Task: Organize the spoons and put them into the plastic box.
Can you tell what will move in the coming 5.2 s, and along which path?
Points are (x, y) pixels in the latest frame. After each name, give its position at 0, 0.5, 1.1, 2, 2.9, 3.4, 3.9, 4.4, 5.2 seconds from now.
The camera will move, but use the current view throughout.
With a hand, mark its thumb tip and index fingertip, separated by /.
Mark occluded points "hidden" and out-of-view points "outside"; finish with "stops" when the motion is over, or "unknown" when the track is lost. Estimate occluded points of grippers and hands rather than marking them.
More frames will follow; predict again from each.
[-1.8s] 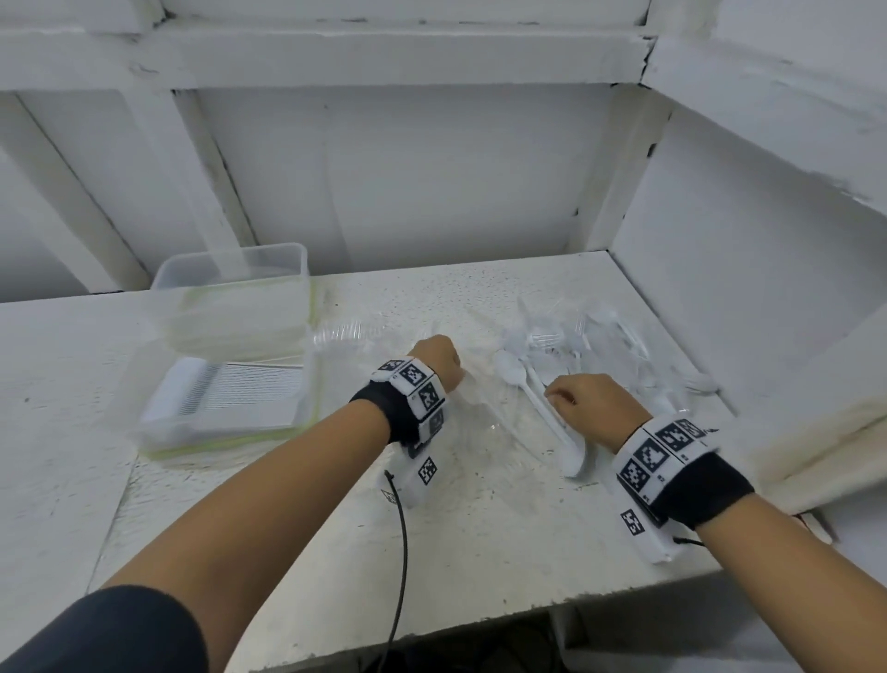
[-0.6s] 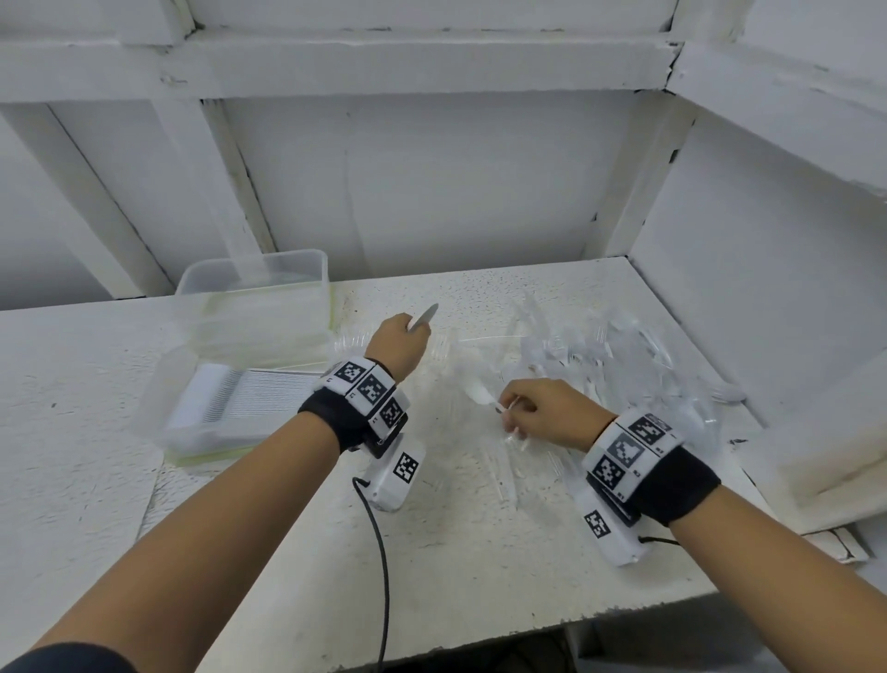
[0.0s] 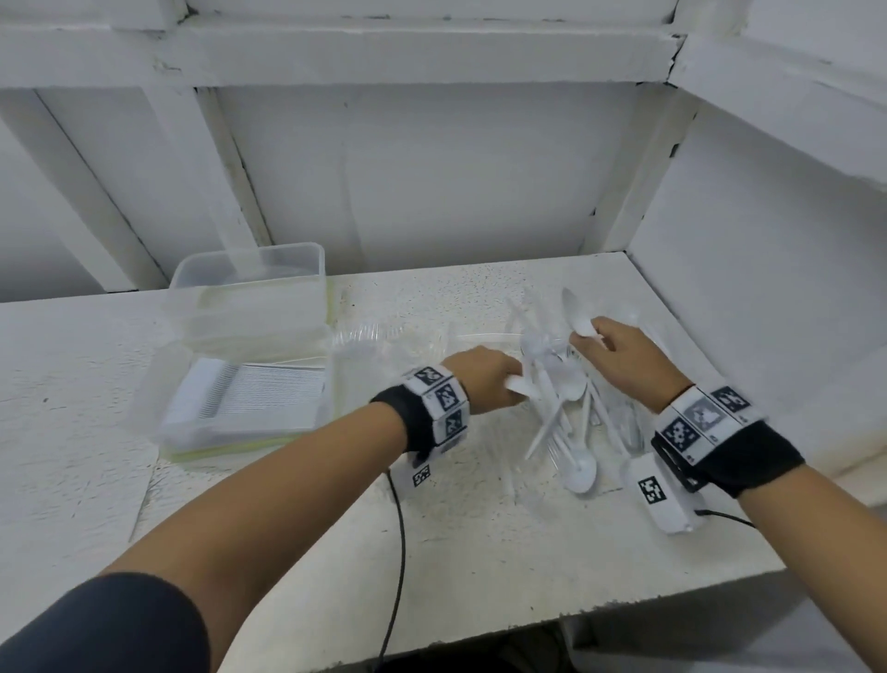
bunch of white plastic spoons: (520, 386) (556, 402) (443, 358) (420, 349) (458, 369) (439, 366) (412, 310) (405, 306) (392, 311)
left hand: (526, 385)/(514, 390) (539, 412)/(529, 407) (442, 374)/(428, 381) (418, 364)/(409, 377) (465, 389)/(443, 399) (415, 370)/(410, 381) (411, 329)/(402, 335) (404, 322)/(397, 325) (392, 324)/(393, 324)
right hand: (573, 331)/(584, 354) (595, 364)/(588, 385) (561, 456)/(547, 444) (484, 390)/(490, 387) (526, 344)/(517, 366) (547, 341)/(561, 371) (516, 380)/(532, 392) (526, 399)/(536, 405) (499, 355)/(511, 386)

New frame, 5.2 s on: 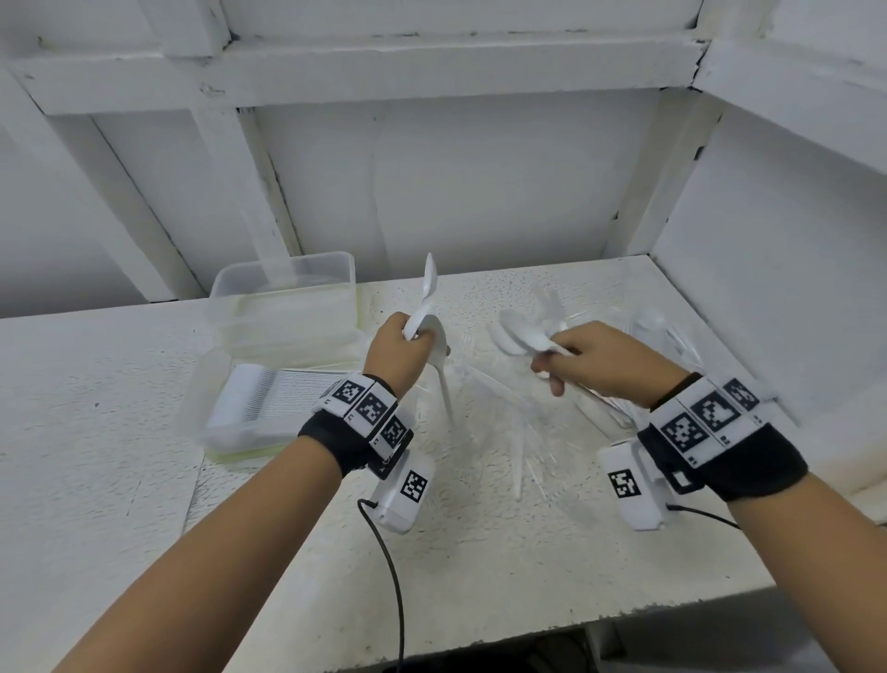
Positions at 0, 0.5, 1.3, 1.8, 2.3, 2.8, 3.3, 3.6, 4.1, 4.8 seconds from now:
bunch of white plastic spoons: (425, 316) (408, 324) (402, 351) (397, 334) (477, 305) (405, 348) (409, 347) (395, 353) (382, 370) (381, 375)
left hand: (425, 329)/(427, 329) (409, 327)/(409, 330) (392, 322)/(415, 336) (395, 343)/(407, 352) (379, 363)/(398, 372) (387, 335)/(438, 355) (379, 329)/(426, 350) (358, 313)/(401, 333) (368, 328)/(376, 337) (356, 291)/(378, 314)
right hand: (534, 358)/(547, 388) (445, 362)/(464, 393) (428, 381)/(437, 398) (452, 355)/(441, 361) (463, 315)/(470, 331) (394, 350)/(425, 362) (411, 341)/(434, 342) (402, 360)/(406, 331) (378, 372)/(365, 345) (376, 340)/(350, 323)

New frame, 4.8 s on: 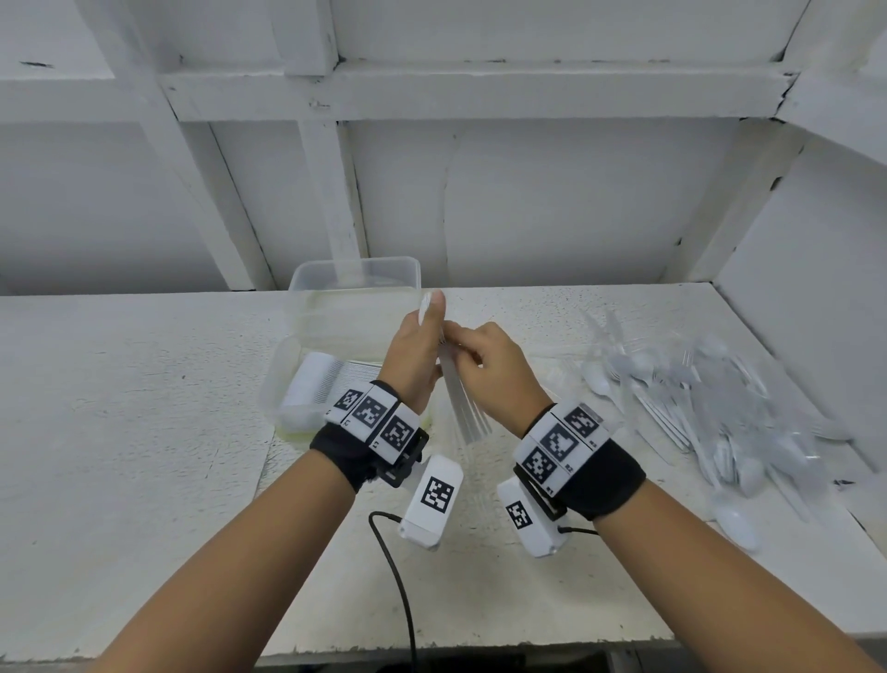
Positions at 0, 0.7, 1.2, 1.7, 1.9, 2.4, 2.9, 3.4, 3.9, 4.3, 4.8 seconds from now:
bunch of white plastic spoons: (452, 372) (387, 305) (329, 304) (336, 323) (357, 333) (370, 348) (388, 356) (391, 361) (392, 365) (391, 364) (386, 356)
left hand: (437, 291)/(454, 314) (345, 285)/(364, 304) (334, 300)/(357, 312) (346, 310)/(350, 328) (357, 334)/(350, 349) (357, 352)/(364, 341) (362, 361)/(367, 346) (374, 364)/(363, 352) (367, 361)/(361, 358) (367, 361)/(359, 359) (361, 353)/(363, 351)
right hand: (451, 339)/(427, 321) (409, 317)/(396, 293) (337, 327)/(337, 311) (371, 293)/(340, 255) (365, 337)/(338, 312) (377, 325)/(386, 317) (412, 351)/(424, 327) (412, 351)/(424, 326) (410, 349)/(423, 327) (409, 348)/(418, 320) (400, 362)/(421, 359)

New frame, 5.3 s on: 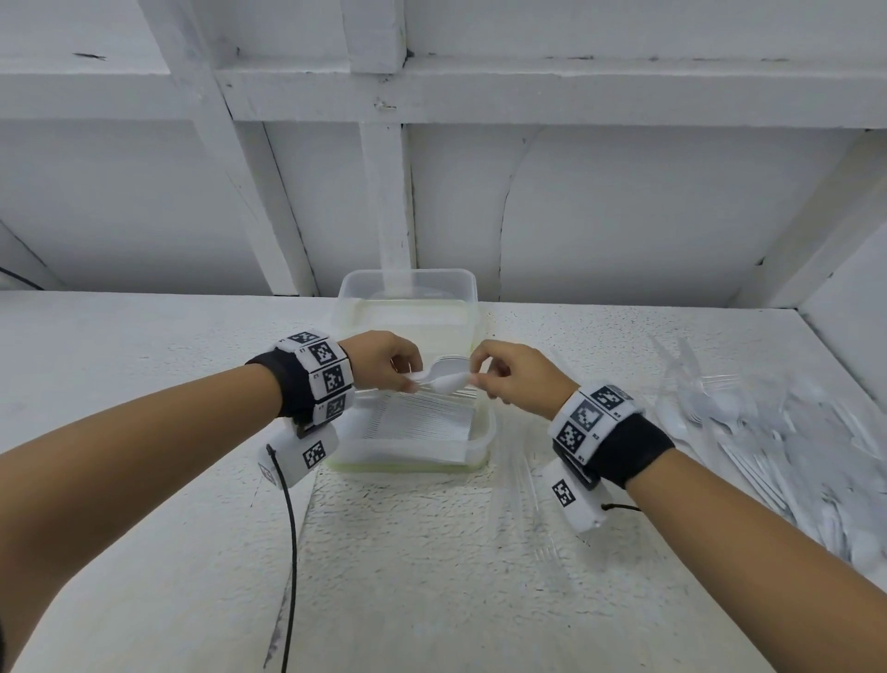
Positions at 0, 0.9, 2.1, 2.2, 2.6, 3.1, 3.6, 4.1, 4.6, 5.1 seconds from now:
bunch of white plastic spoons: (438, 376) (443, 358) (405, 348) (405, 350) (411, 354) (427, 376) (432, 383) (436, 382) (444, 379) (443, 388)
left hand: (416, 386)/(416, 375) (428, 362)/(424, 355) (376, 343)/(376, 354) (379, 346)/(379, 356) (387, 350)/(391, 358) (397, 374)/(400, 374) (393, 378)/(404, 376) (401, 377)/(410, 372) (409, 380)/(412, 373) (417, 364)/(419, 351)
right hand: (468, 378)/(472, 380) (471, 355)/(474, 343) (443, 391)/(438, 394) (442, 392)/(436, 397) (441, 395)/(434, 403) (439, 403)/(438, 410) (460, 365)/(452, 357) (492, 365)/(489, 352) (492, 366)/(488, 353) (506, 373)/(498, 359)

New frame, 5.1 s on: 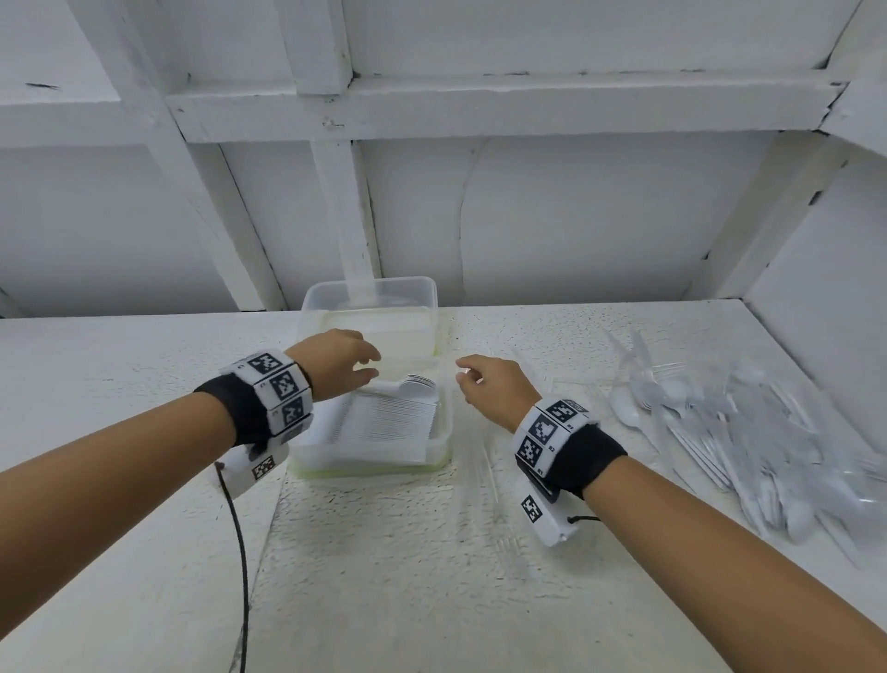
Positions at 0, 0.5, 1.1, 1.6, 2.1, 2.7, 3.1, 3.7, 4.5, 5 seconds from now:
bunch of white plastic spoons: hidden hidden (631, 420) (555, 378) (513, 354) (535, 341) (534, 343) (548, 360) (534, 371) (604, 401)
left hand: (376, 369)/(379, 356) (591, 373)/(587, 378) (615, 398)/(602, 407) (539, 368)/(537, 357) (500, 343)/(499, 331) (531, 319)/(528, 307) (543, 331)/(531, 347) (553, 365)/(544, 372) (527, 381)/(531, 379) (599, 425)/(587, 428)
right hand: (462, 372)/(456, 360) (649, 400)/(637, 396) (686, 412)/(674, 416) (641, 416)/(654, 412) (617, 441)/(641, 447) (669, 392)/(682, 411) (630, 447)/(645, 449) (623, 452)/(623, 465) (599, 438)/(621, 449) (678, 376)/(672, 384)

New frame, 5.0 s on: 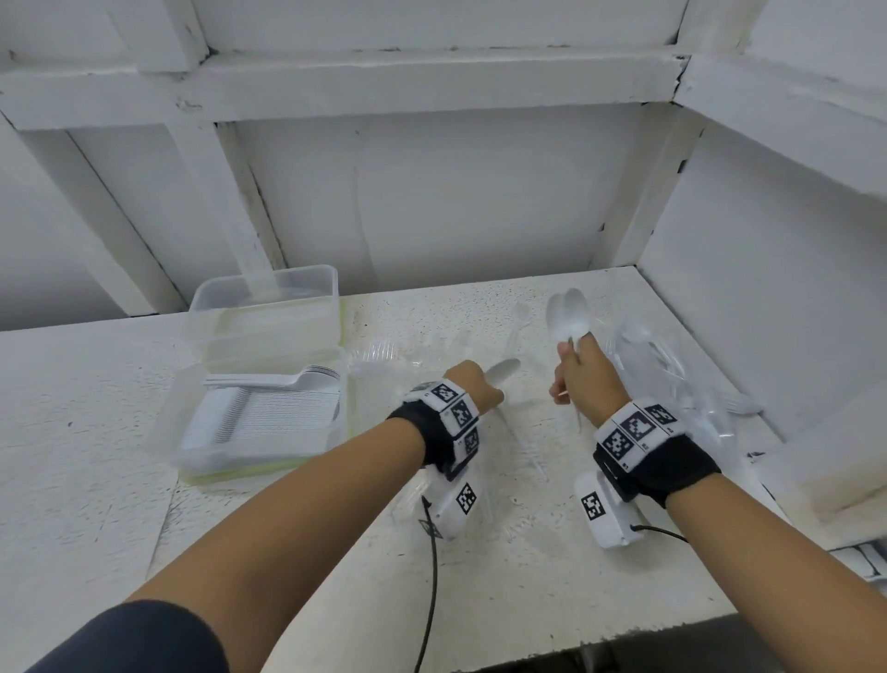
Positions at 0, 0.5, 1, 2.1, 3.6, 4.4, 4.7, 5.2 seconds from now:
bunch of white plastic spoons: (499, 372) (508, 351) (459, 323) (517, 336) (382, 329) (365, 329) (363, 330) (343, 329)
left hand: (497, 395)/(484, 399) (511, 371)/(502, 381) (467, 329)/(466, 341) (524, 354)/(511, 359) (401, 335)/(395, 342) (382, 328)/(371, 348) (389, 332)/(383, 347) (366, 322)/(370, 341)
right hand: (561, 340)/(558, 349) (611, 340)/(622, 360) (551, 365)/(566, 354) (571, 334)/(558, 335) (411, 346)/(412, 335) (412, 356)/(404, 331) (400, 364)/(401, 323) (414, 353)/(405, 342)

